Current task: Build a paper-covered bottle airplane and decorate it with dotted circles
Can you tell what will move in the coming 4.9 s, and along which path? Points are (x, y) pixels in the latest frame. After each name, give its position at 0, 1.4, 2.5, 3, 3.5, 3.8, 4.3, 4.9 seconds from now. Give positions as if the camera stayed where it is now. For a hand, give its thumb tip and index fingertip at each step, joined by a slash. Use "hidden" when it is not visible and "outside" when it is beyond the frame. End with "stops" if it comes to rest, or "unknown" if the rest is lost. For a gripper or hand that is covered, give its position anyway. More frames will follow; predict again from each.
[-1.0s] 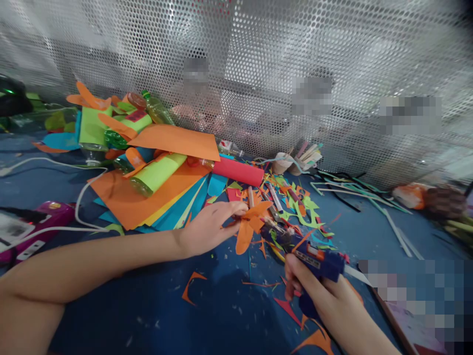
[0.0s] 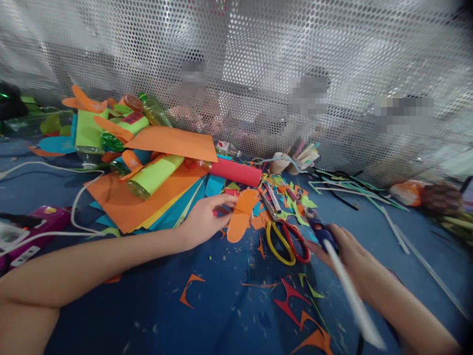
orange paper tail piece: (242, 214) (261, 247) (260, 249) (261, 243) (267, 234) (275, 234) (305, 225) (277, 241)
red paper-covered bottle airplane with blue wings: (234, 172) (234, 172) (234, 172) (234, 172) (243, 174) (246, 173) (236, 198) (227, 240)
left hand: (235, 215)/(244, 205) (255, 248)/(253, 229) (248, 248)/(256, 247) (250, 242)/(256, 235) (240, 183)/(245, 163) (242, 181)/(252, 163) (256, 206)/(258, 185) (249, 265)/(260, 223)

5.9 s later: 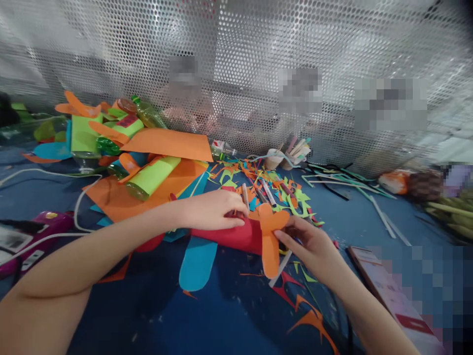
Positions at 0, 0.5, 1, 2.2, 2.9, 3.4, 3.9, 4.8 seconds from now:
blue hot glue gun: (316, 247) (316, 247) (316, 247) (338, 244) (327, 237) (324, 234) (352, 234) hidden
orange paper tail piece: (270, 235) (265, 239) (265, 237) (256, 198) stops
left hand: (244, 224)/(249, 223) (264, 235)/(259, 229) (265, 230)/(251, 230) (252, 193)/(245, 197) (249, 189)/(248, 191) stops
right hand: (276, 231)/(273, 229) (275, 232)/(274, 230) (315, 254)/(320, 248) (313, 254)/(327, 276) (305, 246)/(326, 277) (301, 245)/(327, 276) (327, 242)/(336, 267) (261, 220)/(264, 223)

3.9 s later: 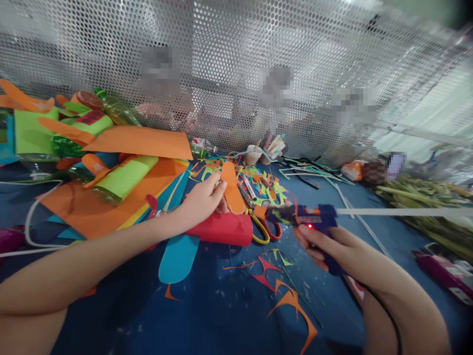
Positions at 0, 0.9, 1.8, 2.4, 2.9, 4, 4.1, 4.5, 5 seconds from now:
orange paper tail piece: (233, 188) (233, 190) (240, 208) (247, 226) (244, 230) stops
red paper-covered bottle airplane with blue wings: (217, 228) (217, 228) (217, 228) (206, 232) (205, 234) (211, 232) stops
left hand: (228, 186)/(228, 188) (228, 185)/(227, 188) (235, 200)/(235, 201) (229, 224)/(234, 213) (229, 223)/(235, 214) (244, 224)/(240, 219) (242, 225)/(241, 218) (242, 227)/(243, 218) (243, 229)/(244, 217)
right hand: (298, 228)/(307, 249) (241, 214)/(244, 217) (243, 204)/(245, 200) (247, 218)/(247, 217) (245, 222)/(244, 220) (251, 223)/(246, 220) (255, 220)/(249, 216) (250, 224)/(252, 225) (250, 226)/(249, 226)

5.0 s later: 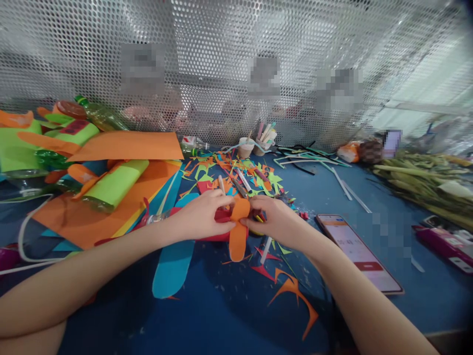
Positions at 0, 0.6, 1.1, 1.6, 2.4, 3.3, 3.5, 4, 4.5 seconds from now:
orange paper tail piece: (239, 228) (238, 227) (242, 194) (241, 193) (272, 173) (260, 171) (241, 162) (236, 156) (230, 153)
red paper-covered bottle airplane with blue wings: (205, 229) (205, 225) (211, 187) (211, 186) (236, 156) (224, 164) (213, 162) (212, 164) (206, 169)
left hand: (236, 224)/(237, 211) (204, 241)/(215, 193) (204, 198)/(220, 172) (208, 197)/(225, 169) (182, 145)/(194, 148) (197, 158)/(202, 159) (189, 159)/(190, 158) (192, 164)/(197, 165) (222, 207)/(224, 191)
right hand: (243, 219)/(242, 220) (252, 212)/(254, 215) (266, 177)/(252, 174) (254, 187)/(250, 179) (277, 172)/(271, 170) (280, 171)/(277, 168) (307, 166)/(312, 162) (240, 206)/(235, 208) (230, 221)/(221, 214)

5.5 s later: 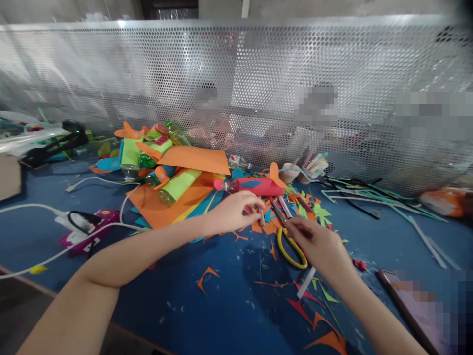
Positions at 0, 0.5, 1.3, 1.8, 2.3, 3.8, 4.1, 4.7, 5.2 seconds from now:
large orange paper sheet: (195, 160) (194, 159) (269, 239) (268, 252) (292, 267) (239, 224) stops
left hand: (258, 216)/(263, 214) (206, 172)/(214, 164) (277, 291)/(291, 274) (267, 285)/(279, 272) (228, 273)/(268, 266) (215, 259)/(218, 251) (214, 254)/(219, 244) (210, 255)/(221, 251) (211, 254)/(220, 251)
right hand: (289, 225)/(285, 225) (297, 220)/(295, 221) (310, 218)/(289, 204) (299, 234)/(289, 213) (305, 215)/(293, 204) (270, 266)/(272, 270) (265, 257)/(272, 258) stops

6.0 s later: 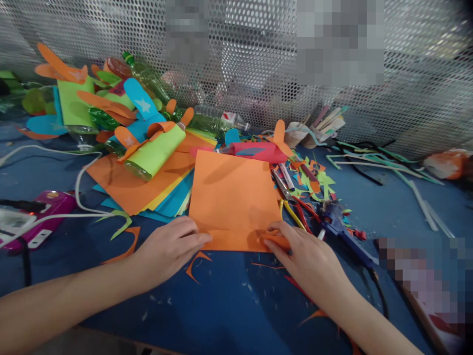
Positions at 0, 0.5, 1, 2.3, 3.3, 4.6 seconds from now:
left hand: (201, 242)/(211, 239) (203, 243)/(211, 243) (202, 245)/(214, 245) (198, 240)/(213, 237) (204, 252)/(228, 249) (194, 245)/(180, 260)
right hand: (269, 237)/(271, 234) (268, 236)/(273, 234) (271, 239)/(273, 234) (272, 238)/(276, 237) (245, 271)/(233, 252) (289, 255)/(292, 266)

